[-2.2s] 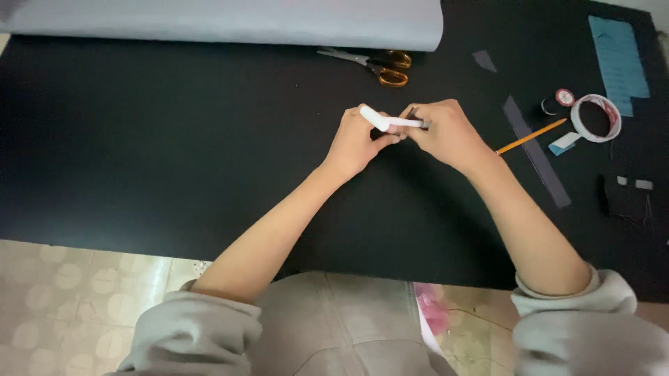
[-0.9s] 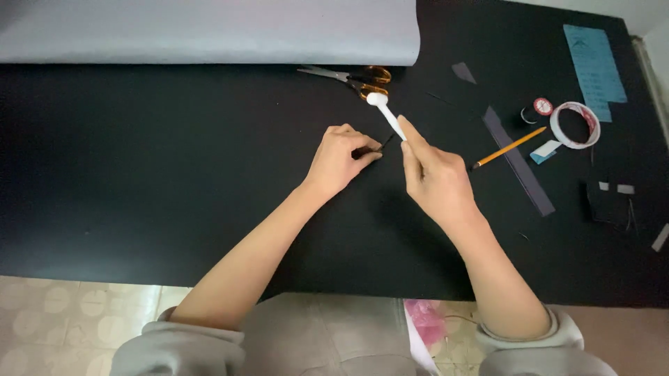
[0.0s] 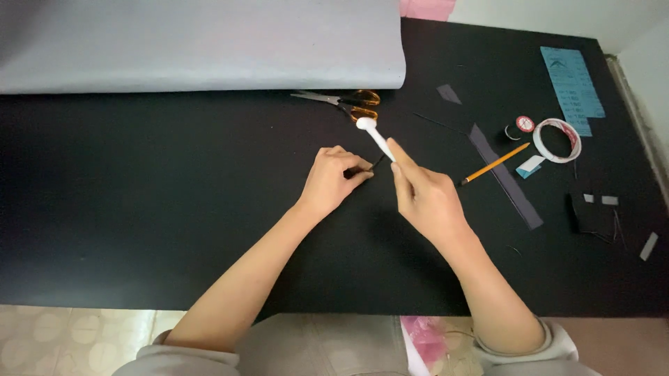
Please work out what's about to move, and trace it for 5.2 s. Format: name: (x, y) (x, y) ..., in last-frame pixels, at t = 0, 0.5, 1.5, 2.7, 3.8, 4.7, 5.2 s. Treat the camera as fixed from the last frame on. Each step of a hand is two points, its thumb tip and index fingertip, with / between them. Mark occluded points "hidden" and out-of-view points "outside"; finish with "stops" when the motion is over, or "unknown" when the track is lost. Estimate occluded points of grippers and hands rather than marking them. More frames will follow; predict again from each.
white plastic mallet: (379, 140) (376, 139) (384, 134) (412, 123) (366, 169) (361, 174) (412, 161)
right hand: (397, 170)/(388, 143) (393, 173)/(385, 147) (403, 170)/(395, 141) (430, 165)/(431, 126) (379, 168)/(374, 171) (376, 167)/(373, 172) (386, 156)/(399, 166)

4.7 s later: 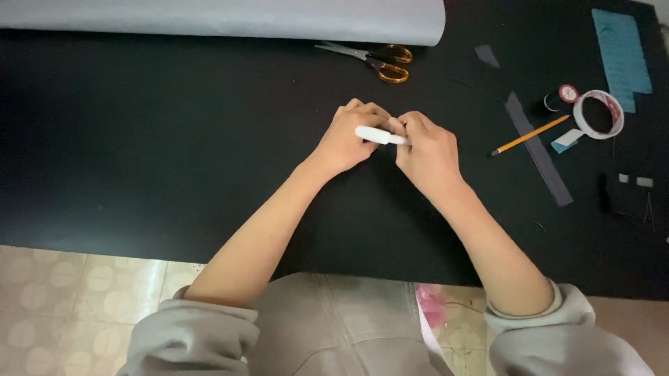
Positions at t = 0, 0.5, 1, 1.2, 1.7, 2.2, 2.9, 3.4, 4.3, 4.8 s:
white plastic mallet: (387, 137) (442, 125) (394, 127) (394, 118) (401, 115) (404, 112) (442, 90) (460, 78) (415, 97) (415, 97)
thin metal hole punch: hidden (409, 132) (405, 127) (404, 125) (408, 122) (409, 120) (412, 117) (411, 120) stops
left hand: (384, 138)/(391, 135) (385, 135)/(395, 130) (389, 137)/(391, 134) (387, 138)/(396, 134) (387, 139)/(397, 131) (387, 135)/(387, 131) (405, 136)/(408, 130) (403, 134)/(405, 129) stops
right hand: (404, 130)/(399, 135) (415, 119)/(428, 131) (403, 127)/(403, 123) (405, 127)/(404, 124) (399, 126)/(403, 123) (402, 120)/(402, 121) (445, 122)/(435, 106) (466, 120)/(473, 80) (430, 131)/(422, 100) (432, 131)/(423, 98)

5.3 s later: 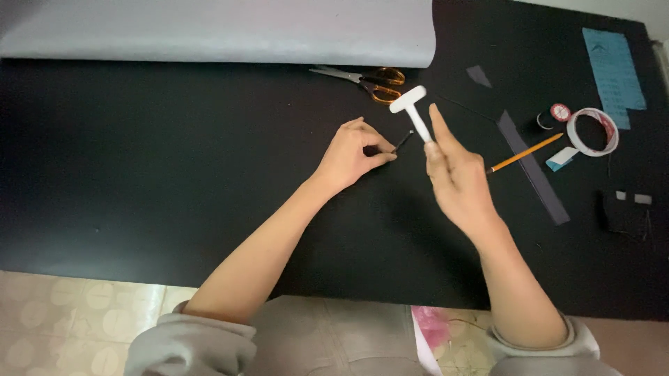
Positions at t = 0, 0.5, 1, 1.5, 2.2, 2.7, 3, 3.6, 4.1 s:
white plastic mallet: (417, 119) (461, 129) (463, 143) (517, 178) (427, 143) (460, 138) (463, 106) (380, 135) (416, 123)
thin metal hole punch: (402, 142) (403, 143) (403, 142) (402, 144) (402, 145) (402, 144) (403, 145) (399, 150) (395, 154)
left hand: (397, 157)/(396, 152) (395, 159)/(394, 155) (397, 158)/(396, 153) (396, 159)/(396, 156) (398, 157)/(397, 153) (395, 158)/(395, 155) (397, 158)/(396, 153) (362, 129)/(382, 114) (337, 119)/(358, 96)
right hand: (435, 149)/(432, 111) (472, 170)/(470, 132) (483, 180)/(466, 136) (528, 229)/(492, 196) (447, 180)/(435, 147) (467, 178)/(467, 140) (458, 128)/(462, 111) (389, 144)/(392, 149) (413, 133)/(410, 148)

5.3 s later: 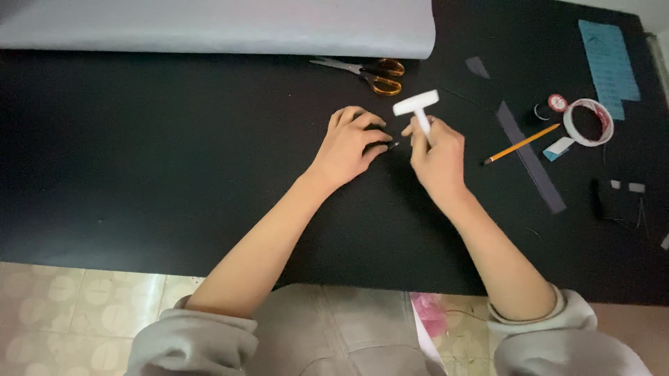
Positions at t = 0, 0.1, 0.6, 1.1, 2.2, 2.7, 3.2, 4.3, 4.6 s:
white plastic mallet: (422, 118) (432, 110) (444, 101) (468, 95) (392, 112) (387, 118) (382, 126) (435, 98) (417, 108)
thin metal hole punch: (398, 142) (401, 138) (407, 134) (418, 123) (375, 140) (373, 141) (371, 141) (377, 111) (377, 113)
left hand: (386, 147)/(388, 141) (384, 146)/(385, 142) (376, 141)/(370, 127) (371, 136)/(387, 140) (372, 148)/(374, 135) (372, 150)/(375, 137) (371, 148)/(372, 136) (379, 133)/(377, 125) (377, 132)/(376, 125)
right hand: (416, 120)/(411, 137) (423, 115)/(413, 132) (434, 111)/(415, 125) (446, 98)/(431, 111) (378, 120)/(379, 132) (372, 125)/(378, 132) (371, 130)/(377, 139) (443, 131)/(443, 101) (422, 143)/(423, 126)

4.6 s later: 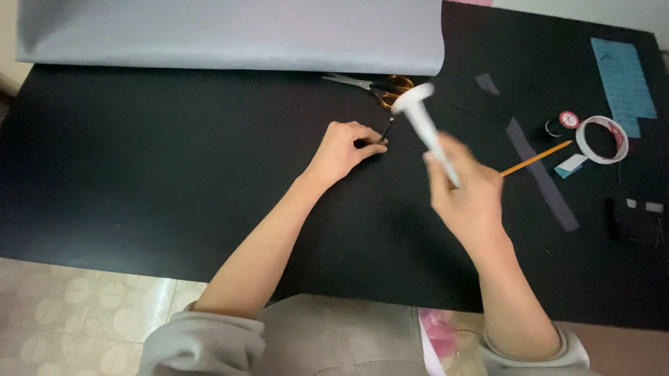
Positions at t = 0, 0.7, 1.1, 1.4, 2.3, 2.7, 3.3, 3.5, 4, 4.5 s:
white plastic mallet: (425, 126) (467, 121) (411, 143) (437, 128) (429, 136) (454, 127) (444, 128) (441, 126) (418, 137) (466, 78)
right hand: (430, 160)/(430, 143) (455, 155)/(446, 147) (428, 165)/(422, 162) (441, 165)/(427, 158) (421, 172)/(418, 178) (445, 161)/(440, 165) (433, 167)/(426, 169) (433, 161)/(428, 163) (429, 158)/(414, 158) (441, 97)/(429, 83)

